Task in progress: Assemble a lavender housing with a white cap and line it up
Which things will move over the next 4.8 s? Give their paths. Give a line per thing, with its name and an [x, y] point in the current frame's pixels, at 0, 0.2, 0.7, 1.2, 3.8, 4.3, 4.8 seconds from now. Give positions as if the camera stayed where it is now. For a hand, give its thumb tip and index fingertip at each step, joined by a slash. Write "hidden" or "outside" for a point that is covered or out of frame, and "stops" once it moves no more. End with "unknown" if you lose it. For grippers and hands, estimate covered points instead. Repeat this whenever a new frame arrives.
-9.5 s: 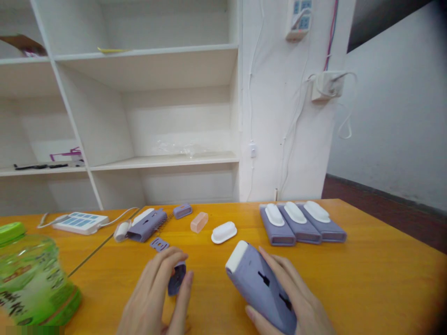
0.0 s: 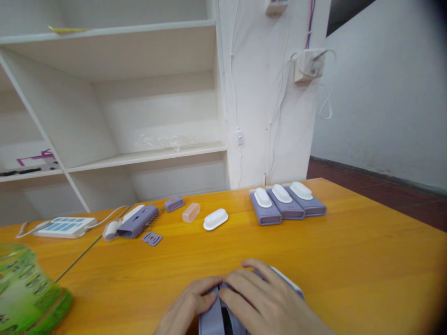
lavender housing: [248, 305] [245, 300] [248, 293] [244, 297] hidden [228, 268] [231, 268]
lavender end cap: [211, 315] [215, 308] [214, 304] [213, 306] hidden hidden hidden
clear plastic cover: [191, 212] [191, 212] [191, 212] [191, 212] hidden [207, 256] [201, 265]
left hand: [213, 311]/[220, 293] [217, 287]/[222, 279] outside/[214, 275] outside/[212, 278] unknown
right hand: [231, 304]/[226, 293] [237, 320]/[228, 267] outside/[236, 266] outside/[233, 266] unknown

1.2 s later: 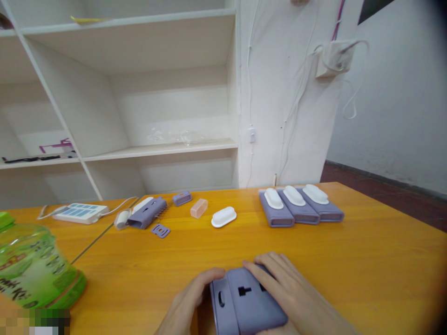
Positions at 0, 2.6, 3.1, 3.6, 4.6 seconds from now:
lavender housing: [255, 300] hidden [237, 268] [242, 268] [261, 290]
clear plastic cover: [199, 208] hidden [218, 253] [212, 263] hidden
white oval brush cap: [224, 217] [224, 217] [224, 217] [231, 213] [253, 269]

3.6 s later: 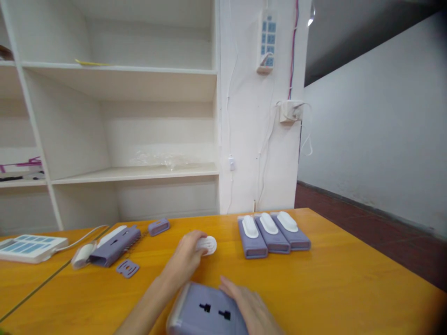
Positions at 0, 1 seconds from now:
lavender housing: [210, 312] outside
white oval brush cap: [206, 246] [218, 313]
left hand: [202, 250]/[205, 239] [214, 324]/[221, 289]

